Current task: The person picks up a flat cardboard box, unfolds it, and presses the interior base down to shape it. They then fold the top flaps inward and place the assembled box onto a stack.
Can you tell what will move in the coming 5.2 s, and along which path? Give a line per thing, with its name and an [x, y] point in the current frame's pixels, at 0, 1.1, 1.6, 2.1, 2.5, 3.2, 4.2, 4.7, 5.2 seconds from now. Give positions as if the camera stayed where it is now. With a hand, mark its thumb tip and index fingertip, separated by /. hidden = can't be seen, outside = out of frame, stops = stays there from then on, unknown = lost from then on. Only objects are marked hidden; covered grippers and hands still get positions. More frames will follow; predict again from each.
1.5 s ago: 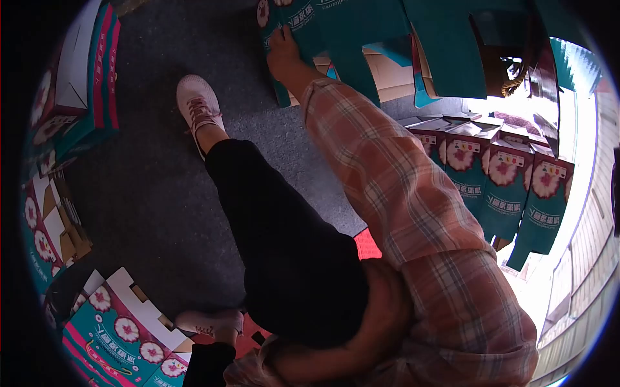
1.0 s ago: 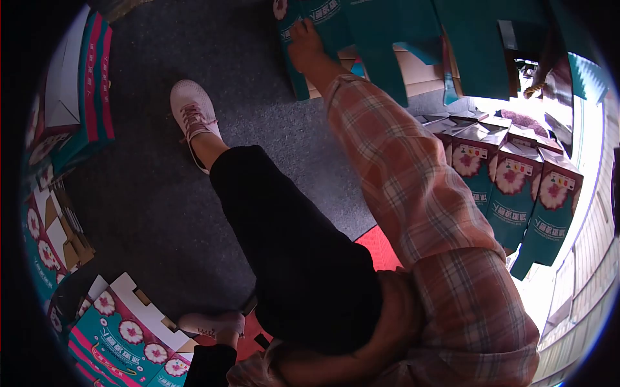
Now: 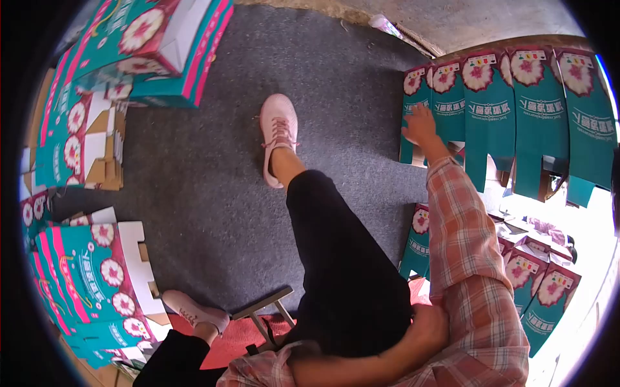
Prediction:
teal and pink cardboard gift box: [102, 276] [106, 290] [103, 289] hidden [50, 253] [181, 248] [170, 238] [188, 246] [188, 247]
left hand: [431, 320]/[427, 318] [151, 346]/[150, 345] [131, 346]/[130, 340] unknown
right hand: [404, 128]/[406, 117] [223, 321]/[206, 314] [213, 326]/[193, 320] [201, 337]/[184, 319] unknown

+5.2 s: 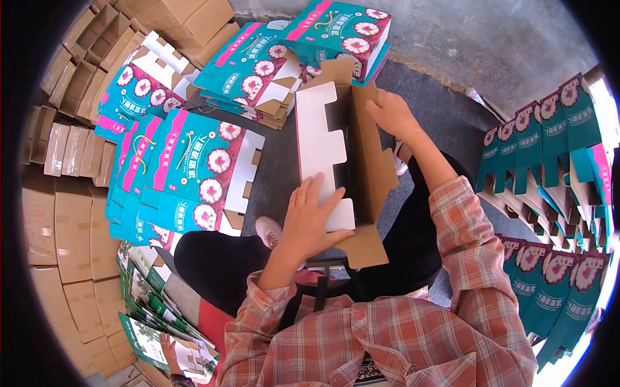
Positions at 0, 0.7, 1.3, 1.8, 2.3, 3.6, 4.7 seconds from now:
teal and pink cardboard gift box: [339, 163] [339, 161] [338, 156] [316, 168] [300, 164] [310, 174] [303, 170]
left hand: [348, 230]/[342, 189] [338, 234]/[329, 206] [370, 217]/[359, 192] [292, 230]/[295, 213] [298, 205]/[275, 186] [224, 200]/[245, 196] [245, 215]/[254, 206]
right hand: [371, 99]/[372, 101] [370, 98]/[374, 101] [373, 99]/[376, 94] [366, 104]/[360, 126] [345, 159]/[336, 116] [358, 94]/[355, 108] [363, 127]/[361, 133]

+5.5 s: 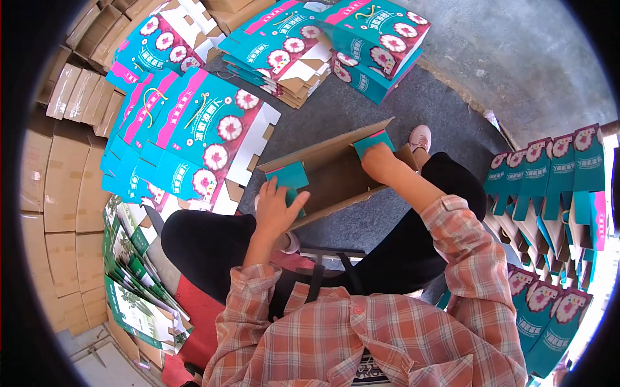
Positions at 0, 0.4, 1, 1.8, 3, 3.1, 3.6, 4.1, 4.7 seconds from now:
teal and pink cardboard gift box: [331, 174] [332, 174] [335, 181] [332, 179] [340, 176] [342, 177] [344, 174] [384, 159] [456, 162]
left hand: [302, 192]/[286, 187] [305, 195]/[286, 188] [268, 202]/[265, 196] [296, 208]/[276, 172] [283, 184]/[290, 194] [298, 190]/[295, 198] [296, 191]/[292, 192] [342, 183]/[326, 179] [428, 172]/[417, 156]
right hand: [374, 161]/[375, 159] [377, 120]/[379, 131] [372, 150]/[376, 131] [371, 160]/[363, 129] [378, 160]/[393, 146] [380, 163]/[395, 151] [384, 159]/[394, 152] [424, 155]/[428, 141] [459, 213]/[468, 210]

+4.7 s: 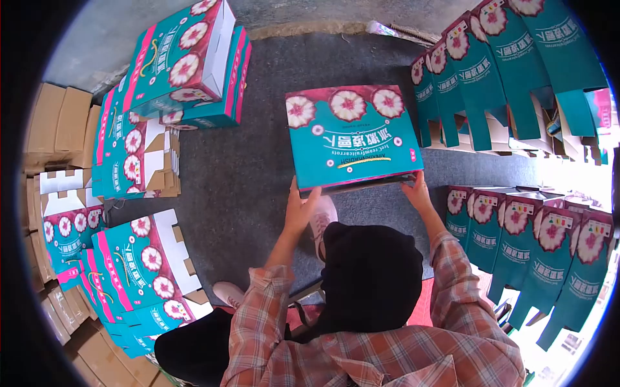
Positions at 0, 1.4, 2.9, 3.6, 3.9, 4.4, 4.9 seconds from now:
teal and pink cardboard gift box: [353, 137] [373, 99] [376, 70] stops
teal and pink cardboard gift box: [143, 273] [143, 273] [147, 276] [134, 284] [106, 280] [148, 238] [220, 264]
left hand: [319, 187]/[299, 170] [317, 176]/[300, 163] [192, 325]/[194, 325] [146, 330]/[148, 322] [111, 348]/[111, 340] [171, 353]/[177, 336] [241, 348]/[208, 326]
right hand: [401, 180]/[411, 166] [393, 112]/[383, 121] [215, 283]/[206, 258] [226, 281]/[218, 253] [210, 298]/[200, 268] [115, 301]/[115, 259] [187, 305]/[187, 296]

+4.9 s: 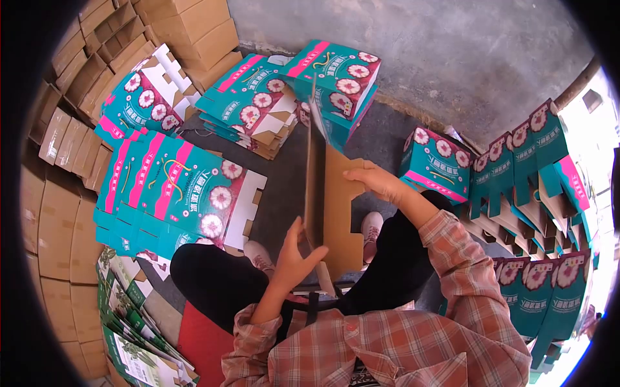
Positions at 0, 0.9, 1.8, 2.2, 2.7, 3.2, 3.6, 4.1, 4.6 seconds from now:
teal and pink cardboard gift box: [327, 193] [324, 200] [323, 195] [318, 192] [300, 191] [299, 189] [301, 191] [299, 189] [319, 219]
left hand: [319, 245]/[300, 218] [301, 260]/[310, 227] [332, 250]/[328, 228] [342, 246]/[338, 225] [286, 230]/[279, 215] [296, 222]/[282, 202] [299, 226]/[288, 207] [229, 210]/[224, 207] [250, 226]/[264, 223]
right hand: [343, 170]/[335, 172] [354, 145]/[353, 146] [354, 144]/[353, 129] [358, 145]/[355, 136] [347, 140]/[340, 155] [335, 190]/[320, 162] [338, 193]/[323, 174] [345, 142]/[349, 133] [353, 140]/[347, 157]

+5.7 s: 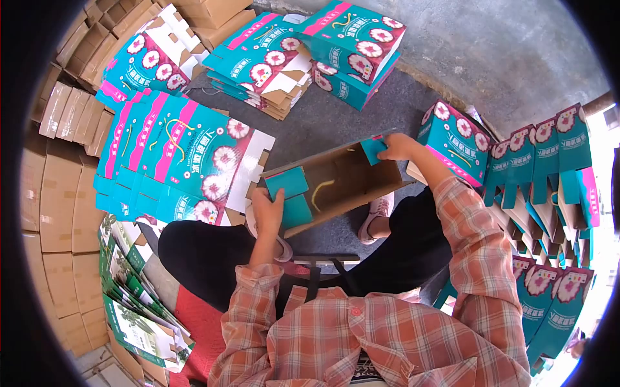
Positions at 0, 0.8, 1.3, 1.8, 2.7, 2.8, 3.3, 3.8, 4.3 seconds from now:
teal and pink cardboard gift box: [331, 184] [326, 173] [330, 174] [329, 173] [327, 178] [328, 178] [330, 173] [381, 142] [462, 133]
left hand: [280, 188]/[269, 191] [299, 195]/[279, 189] [271, 198]/[270, 196] [277, 193]/[276, 186] [292, 207]/[276, 180] [293, 207]/[276, 180] [275, 188]/[270, 188] [339, 175]/[324, 168] [429, 148]/[419, 127]
right hand: [376, 153]/[384, 151] [370, 112]/[371, 126] [367, 143]/[367, 125] [366, 157]/[355, 128] [368, 164]/[374, 159] [376, 176]/[376, 163] [364, 153]/[380, 130] [430, 131]/[443, 114] [469, 185]/[484, 185]

